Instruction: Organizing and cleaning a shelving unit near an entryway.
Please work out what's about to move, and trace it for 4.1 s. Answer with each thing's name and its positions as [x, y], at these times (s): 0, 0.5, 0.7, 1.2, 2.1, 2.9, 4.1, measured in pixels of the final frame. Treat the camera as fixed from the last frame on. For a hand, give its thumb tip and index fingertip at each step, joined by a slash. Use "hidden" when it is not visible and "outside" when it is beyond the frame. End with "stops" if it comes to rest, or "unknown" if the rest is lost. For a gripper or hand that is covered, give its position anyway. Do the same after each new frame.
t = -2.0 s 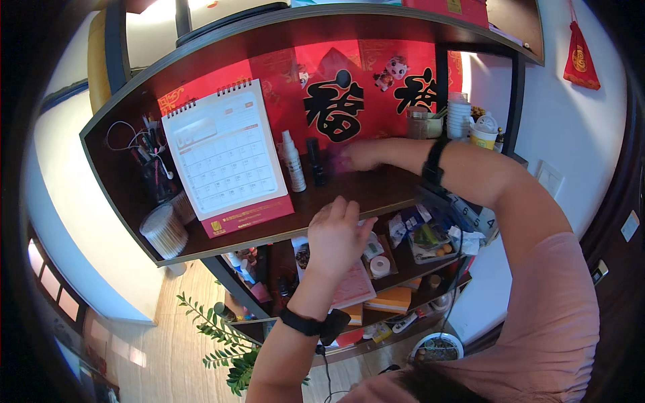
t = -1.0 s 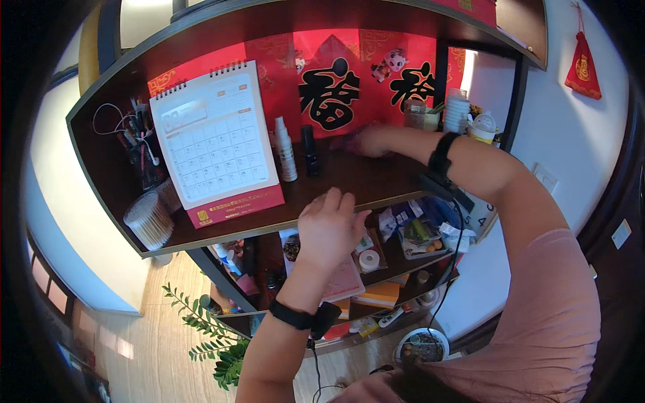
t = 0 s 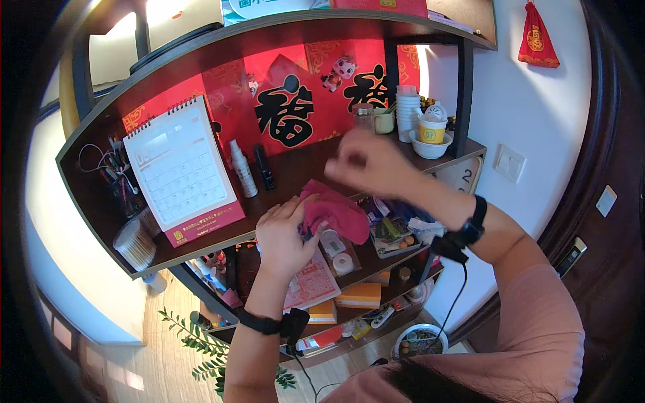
magenta cleaning cloth: [335, 212] [337, 210] [343, 210] [343, 211] [347, 214] [347, 212] [343, 215]
glass tumbler with metal lid: [364, 118] [355, 126] [307, 149] [273, 173] stops
yellow lidded cup in a white bowl: [432, 132] [432, 132] [432, 132] [432, 132] [416, 125] [262, 135] [256, 135]
left hand: [325, 227]/[314, 194] [326, 223]/[315, 197] [326, 228]/[319, 198] [330, 230]/[322, 195] stops
right hand: [340, 174]/[348, 158] [346, 128]/[361, 111] [301, 150]/[298, 133] [315, 158]/[327, 133] [423, 149]/[433, 142] [285, 164]/[286, 153] [397, 119]/[415, 81]

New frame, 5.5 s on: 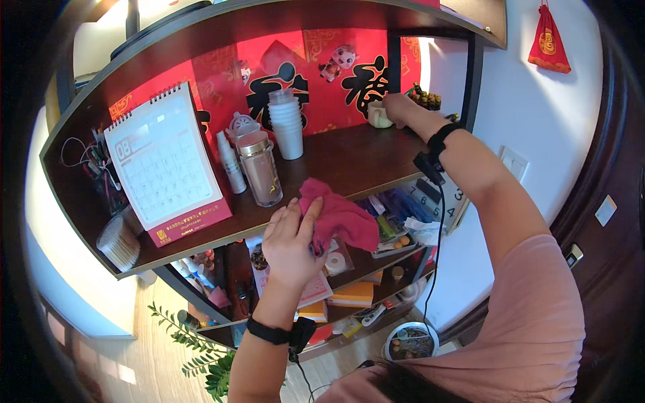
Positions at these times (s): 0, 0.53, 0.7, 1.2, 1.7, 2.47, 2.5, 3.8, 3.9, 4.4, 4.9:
magenta cleaning cloth: [338, 217] [339, 217] [340, 215] [342, 214] [386, 188] [350, 160] [349, 159] [384, 128] [378, 129] [422, 151] [445, 136]
pale yellow mug with green utensils: [379, 115] [351, 119] [326, 143] [296, 159] stops
left hand: [323, 240]/[320, 198] [323, 236]/[320, 200] [326, 237]/[322, 198] [325, 236]/[323, 198] [366, 219]/[345, 190] [348, 206]/[349, 194] stops
right hand: [390, 115]/[391, 110] [361, 117]/[361, 113] [337, 135]/[338, 131] [320, 140]/[315, 136] [390, 190]/[368, 163] [348, 168]/[337, 157] [344, 166]/[334, 156] [380, 128]/[377, 121] [387, 128]/[384, 125] [430, 158]/[436, 156] [445, 131]/[446, 124]

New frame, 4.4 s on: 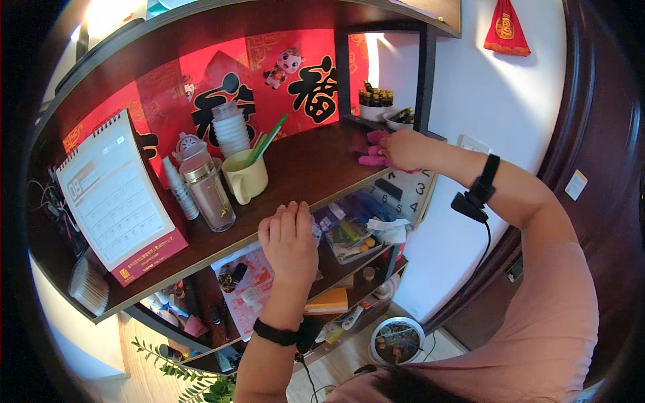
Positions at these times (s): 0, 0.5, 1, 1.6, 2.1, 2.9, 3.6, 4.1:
magenta cleaning cloth: [376, 150] [399, 133] [346, 152] [325, 135] [319, 133] [372, 157] [450, 286] [408, 305]
left hand: [304, 221]/[301, 204] [304, 222]/[302, 203] [304, 222]/[301, 204] [303, 223]/[304, 209] [305, 224]/[305, 208] [299, 218]/[298, 203] [343, 246]/[342, 216] [379, 297]/[381, 286]
right hand: [385, 157]/[391, 153] [398, 128]/[399, 120] [342, 161]/[334, 150] [315, 140]/[309, 132] [316, 134]/[313, 126] [371, 162]/[370, 149] [451, 266]/[450, 259] [429, 296]/[421, 281]

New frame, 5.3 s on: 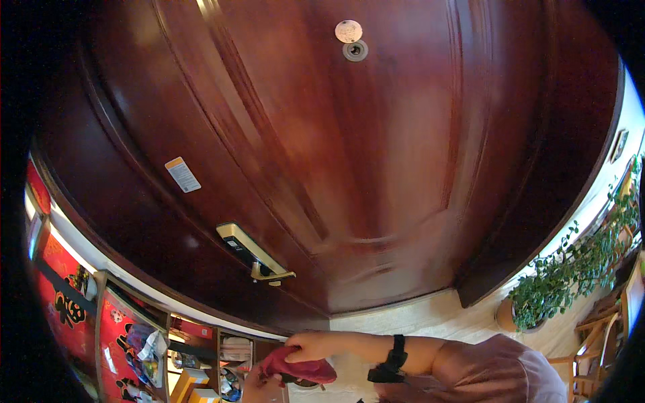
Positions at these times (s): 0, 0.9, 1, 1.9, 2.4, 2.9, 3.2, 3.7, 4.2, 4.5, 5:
magenta cleaning cloth: [297, 367] [321, 348] [312, 349] [299, 350] [304, 352] [303, 353] [303, 349] [256, 372] outside outside outside
left hand: [274, 373]/[269, 359] [318, 358]/[298, 342] [313, 360]/[293, 345] [303, 361]/[288, 351] [320, 361]/[291, 349] [307, 362]/[285, 350] [298, 367]/[293, 353] [241, 376]/[234, 367] outside outside outside
right hand: [285, 362]/[287, 356] [310, 357]/[296, 346] [317, 355]/[296, 343] [296, 362]/[288, 353] [300, 363]/[289, 355] [307, 356]/[293, 351] [293, 335]/[286, 327] [248, 370]/[235, 363] outside/[173, 397] [113, 292]/[108, 283] [103, 275]/[98, 271]

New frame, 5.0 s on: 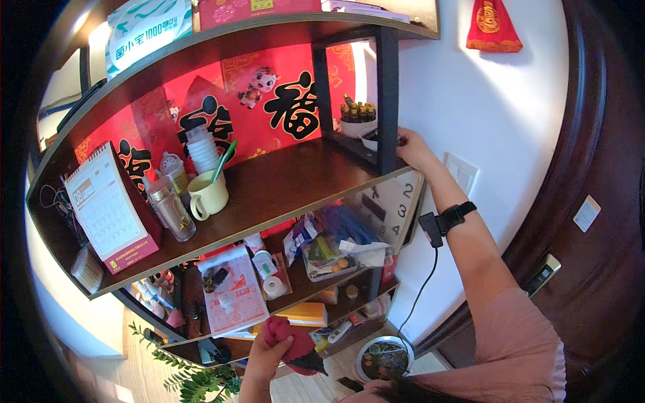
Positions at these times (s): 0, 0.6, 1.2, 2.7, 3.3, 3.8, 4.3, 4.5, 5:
magenta cleaning cloth: [293, 343] [277, 342] [263, 349] [239, 347] [236, 348] [239, 350] [244, 350] [247, 352] [276, 317]
small white bowl of vials: [373, 140] [432, 159] [266, 167] [239, 168] stops
pink pot of gold-capped vials: [358, 119] [358, 119] [358, 119] [377, 117] [368, 119] [341, 112] [296, 138] [300, 141] [283, 146]
left hand: [291, 339]/[282, 320] [277, 337]/[274, 319] [264, 346]/[261, 326] [238, 347]/[233, 331] [235, 347]/[231, 331] [238, 345]/[234, 328] [245, 347]/[241, 329] [246, 348]/[242, 328] [271, 301]/[272, 288]
right hand: [393, 148]/[390, 139] [443, 171]/[452, 167] [282, 177]/[290, 168] [354, 114]/[380, 108] [349, 122]/[378, 116] [324, 123]/[358, 106] [287, 149]/[317, 128] [285, 154]/[318, 128] [275, 293]/[278, 251]

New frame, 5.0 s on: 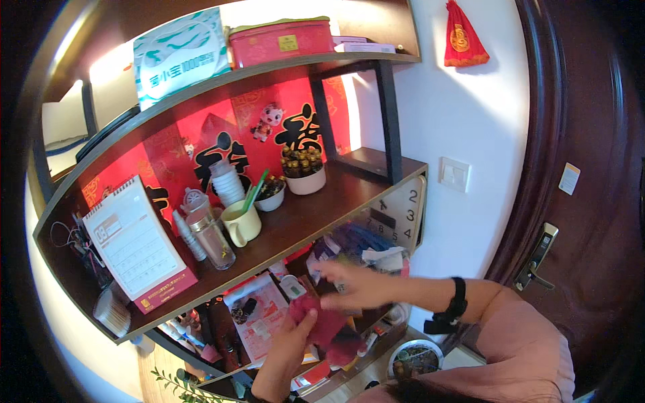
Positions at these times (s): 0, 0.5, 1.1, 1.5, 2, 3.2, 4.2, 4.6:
magenta cleaning cloth: [324, 325] [395, 172] [331, 150] [334, 159] [351, 169] [440, 150] [362, 156] [358, 152]
left hand: [316, 312]/[312, 302] [322, 242]/[317, 220] [327, 240]/[322, 219] [323, 242]/[317, 221] [326, 239]/[317, 219] [318, 240]/[310, 222] [320, 250]/[314, 227] [320, 249]/[315, 228]
right hand: [323, 300]/[317, 265] [382, 156]/[383, 133] [337, 153]/[336, 144] [334, 167]/[332, 161] [356, 166]/[355, 166] [443, 122]/[435, 116] [356, 161]/[345, 155] [350, 159]/[336, 154]

